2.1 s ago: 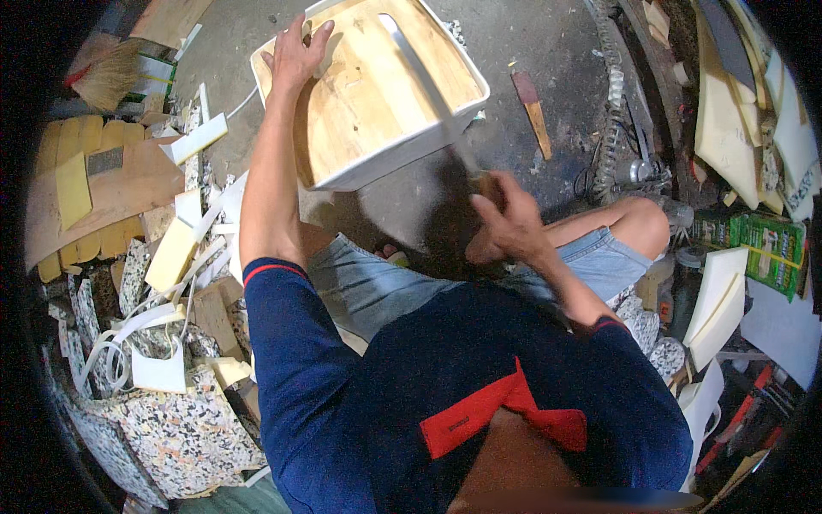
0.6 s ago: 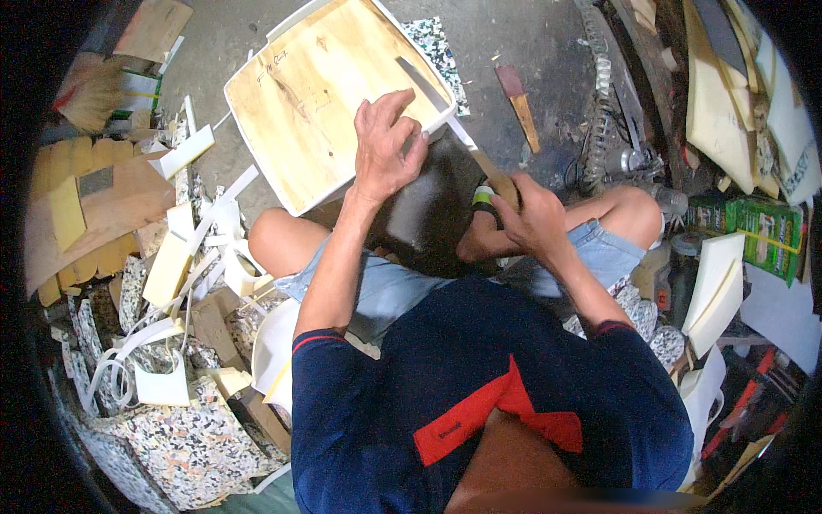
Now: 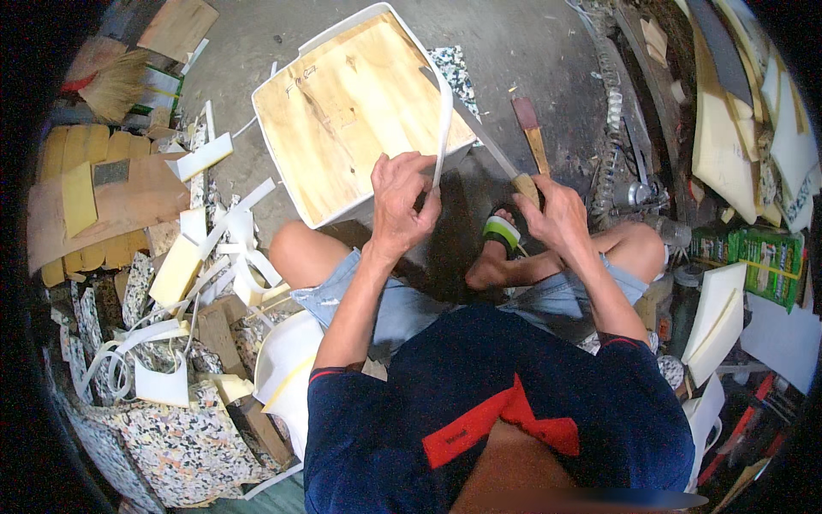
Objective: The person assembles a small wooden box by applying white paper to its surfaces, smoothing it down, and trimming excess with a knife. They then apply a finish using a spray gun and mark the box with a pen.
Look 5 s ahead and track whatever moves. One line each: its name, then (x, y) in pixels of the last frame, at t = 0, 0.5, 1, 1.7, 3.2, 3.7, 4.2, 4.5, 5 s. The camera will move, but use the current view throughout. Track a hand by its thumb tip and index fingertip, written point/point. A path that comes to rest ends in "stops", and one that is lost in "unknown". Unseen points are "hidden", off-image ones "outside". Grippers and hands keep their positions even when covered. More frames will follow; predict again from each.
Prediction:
long knife with wooden handle: (485, 139) (474, 102) (482, 77) (427, 34) (466, 165) (463, 134) (453, 112) (432, 37) (563, 97)
thin white foam strip: (446, 109) (405, 75) (373, 91) (363, 106) (324, 189) (324, 189) (324, 189) (324, 189) (138, 320)
thin white foam strip: hidden hidden hidden hidden (437, 163) (436, 142) (419, 133) (394, 167) (152, 322)
left hand: (432, 191)/(427, 188) (423, 200)/(417, 199) (357, 191)/(352, 195) (271, 109)/(274, 128) (416, 187)/(410, 173) (427, 211)/(419, 207) (427, 229)/(419, 225) (355, 238)/(348, 233) (186, 313)/(185, 326)
right hand: (517, 193)/(528, 183) (497, 131)/(512, 125) (515, 115)/(527, 113) (440, 90)/(439, 102) (493, 218)/(509, 203) (496, 188)/(511, 177) (477, 145)/(493, 138) (468, 71)/(485, 65) (585, 130)/(598, 124)

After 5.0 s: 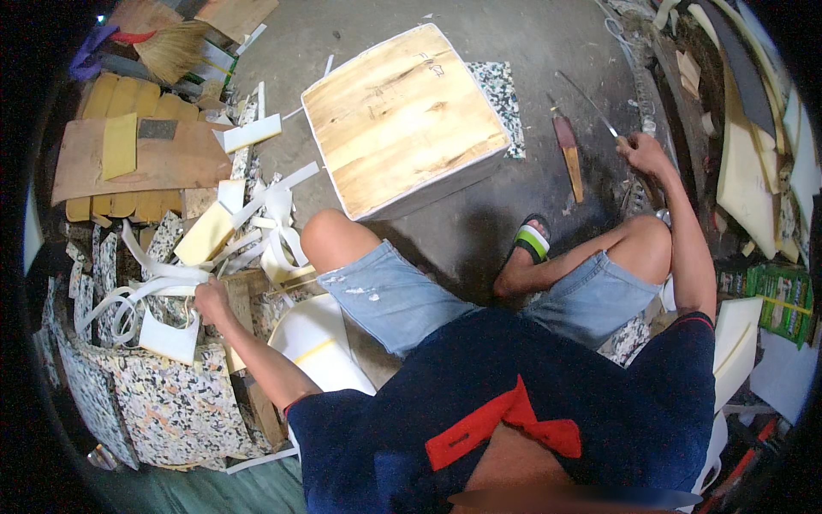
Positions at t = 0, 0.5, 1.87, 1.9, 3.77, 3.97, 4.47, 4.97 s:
wooden box with white foam sides: (403, 122) (403, 122) (433, 82) (437, 76) (483, 83) (485, 86) (478, 76) (491, 73)
long knife with wooden handle: (600, 113) (609, 164) (596, 219) stops
thin white foam strip: (173, 275) (263, 176) hidden hidden hidden hidden hidden hidden
metal spray gun with canister: hidden hidden hidden hidden (690, 140) (635, 113) (529, 132) (531, 133)
left hand: (209, 274)/(206, 286) (232, 180)/(223, 187) (378, 124)/(361, 108) (384, 116)/(366, 101) (437, 112)/(415, 100) (441, 118)/(417, 99) (441, 119)/(377, 83) (481, 31)/outside
right hand: (619, 150)/(631, 146) (617, 197)/(627, 199) (551, 38)/(501, 46) (557, 35)/(508, 42) (706, 155)/(699, 156) (671, 121)/(656, 114) (550, 136)/(541, 124) (549, 140)/(550, 118)

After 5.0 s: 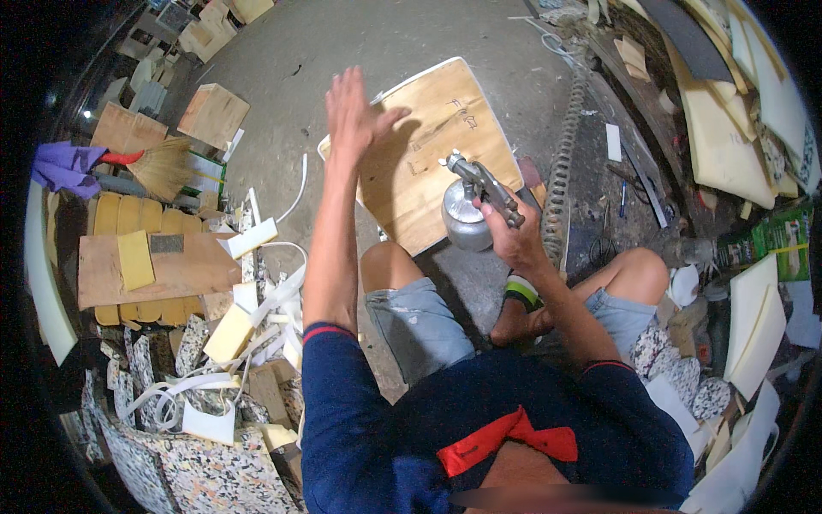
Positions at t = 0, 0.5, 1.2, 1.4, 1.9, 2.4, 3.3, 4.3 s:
metal spray gun with canister: (470, 203) (472, 201) (464, 210) (442, 223) (390, 222) (401, 218) (493, 175) (551, 238)
left hand: (404, 116)/(359, 81) (426, 101)/(404, 78) (398, 209)/(360, 206) (410, 213)/(374, 198) (404, 214)/(371, 198) (407, 213)/(372, 199) (404, 214)/(375, 197) (388, 199)/(365, 185)
right hand: (483, 207)/(483, 183) (483, 202)/(482, 179) (477, 196)/(469, 191) (450, 206)/(447, 198) (377, 190)/(399, 201) (388, 179)/(409, 192) (542, 108)/(522, 128) (558, 203)/(561, 216)

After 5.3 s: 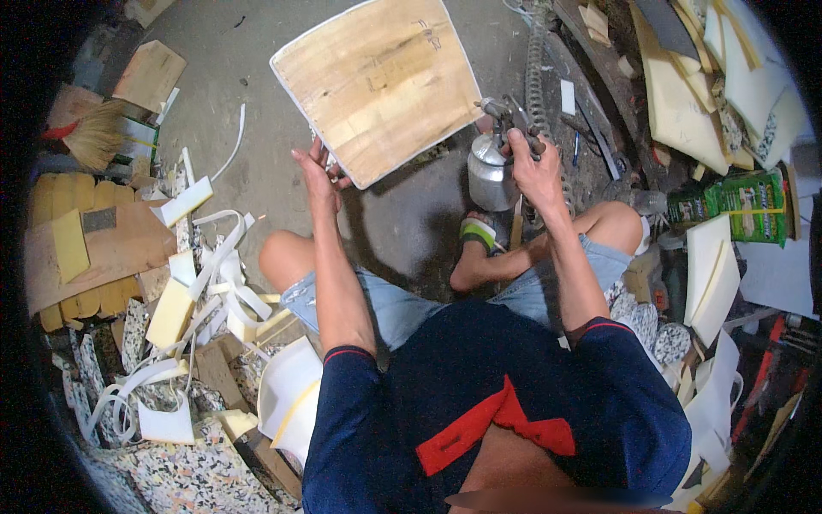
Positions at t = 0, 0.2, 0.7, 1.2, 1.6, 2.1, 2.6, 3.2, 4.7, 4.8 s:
wooden box with white foam sides: (379, 87) (376, 85) (375, 87) (382, 84) (377, 83) (363, 80) (359, 86) (353, 69) (315, 98) (311, 98)
metal spray gun with canister: (493, 158) (477, 149) (475, 120) (505, 155) (539, 170) (514, 157) (517, 165) (507, 155) (476, 97) (470, 87)
left hand: (291, 149)/(318, 140) (295, 151)/(320, 142) (306, 149)/(324, 140) (308, 148)/(319, 140) (303, 130)/(273, 94) (283, 113)/(263, 82) (290, 151)/(258, 130) (311, 132)/(260, 124) (360, 168)/(335, 178) (357, 167)/(335, 177)
right hand: (506, 133)/(507, 146) (496, 115)/(494, 132) (503, 74)/(496, 93) (529, 125)/(525, 140) (574, 152)/(572, 159) (548, 137)/(539, 146) (546, 143)/(536, 153) (527, 132)/(520, 147) (486, 58)/(488, 80) (475, 48)/(480, 68)

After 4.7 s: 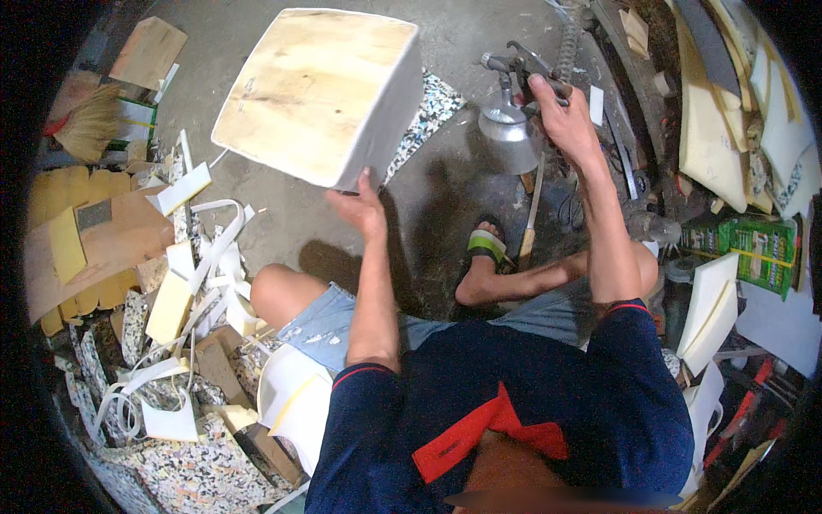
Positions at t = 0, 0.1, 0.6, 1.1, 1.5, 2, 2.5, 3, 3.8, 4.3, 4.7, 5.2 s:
metal spray gun with canister: (509, 118) (503, 105) (474, 69) (472, 79) (464, 116) (422, 195) (421, 187) (414, 234) (502, 148) (653, 182) (643, 197) (634, 210)
left hand: (369, 172)/(341, 180) (366, 171)/(341, 179) (417, 208)/(396, 212) (470, 269)/(454, 255) (474, 267)/(461, 253) (480, 276)/(469, 264) (475, 269)/(466, 258) (472, 269)/(463, 261) (465, 263)/(456, 242) (430, 293)/(420, 275) (397, 322)/(389, 309) (338, 295)/(325, 297)
right hand: (527, 76)/(524, 98) (516, 61)/(516, 82) (467, 27)/(486, 48) (471, 31)/(483, 51) (459, 64)/(478, 87) (431, 162)/(447, 179) (416, 144)/(435, 161) (405, 192)/(425, 201) (543, 103)/(523, 125) (689, 181)/(685, 172) (638, 226)/(638, 221) (625, 215)/(637, 214)

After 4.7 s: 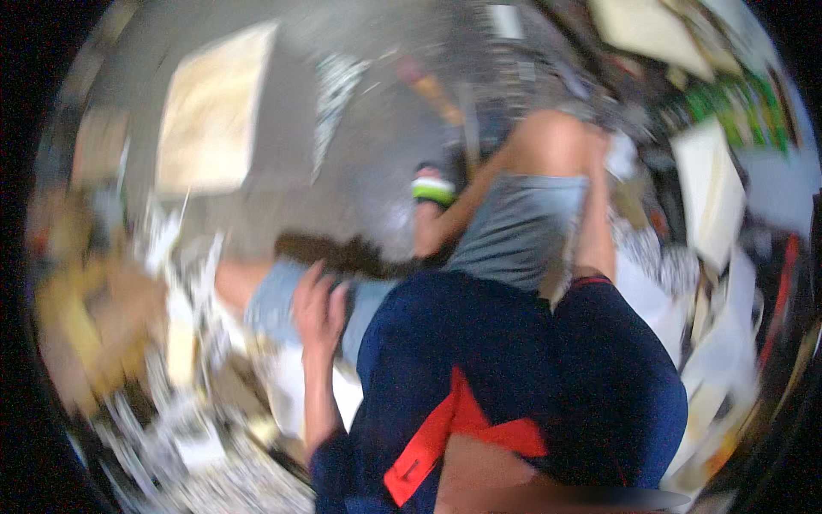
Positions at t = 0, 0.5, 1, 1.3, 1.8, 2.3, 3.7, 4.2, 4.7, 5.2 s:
metal spray gun with canister: (576, 85) (581, 106) (569, 108) (569, 108) (569, 108) hidden hidden hidden hidden hidden
square white foam sheet: (714, 193) (714, 193) (714, 193) (720, 209) (723, 212) (679, 65) (216, 109) (224, 130) (222, 125) (217, 116)
left hand: (343, 289)/(331, 279) (282, 280)/(274, 287) (304, 240)/(295, 240) (327, 227)/(318, 223) (354, 220)/(347, 215) (336, 115)/(353, 99) (184, 173)/(188, 175) (173, 177)/(182, 173) (180, 177)/(187, 176) (187, 173)/(194, 170)
right hand: (589, 120)/(590, 116) (572, 114)/(587, 110) (565, 123)/(581, 122) (698, 229)/(693, 243) (708, 229)/(705, 240) (723, 181)/(719, 166) (224, 35)/(243, 8) (220, 36)/(249, 14) (247, 31)/(268, 13) (234, 43)/(252, 19)

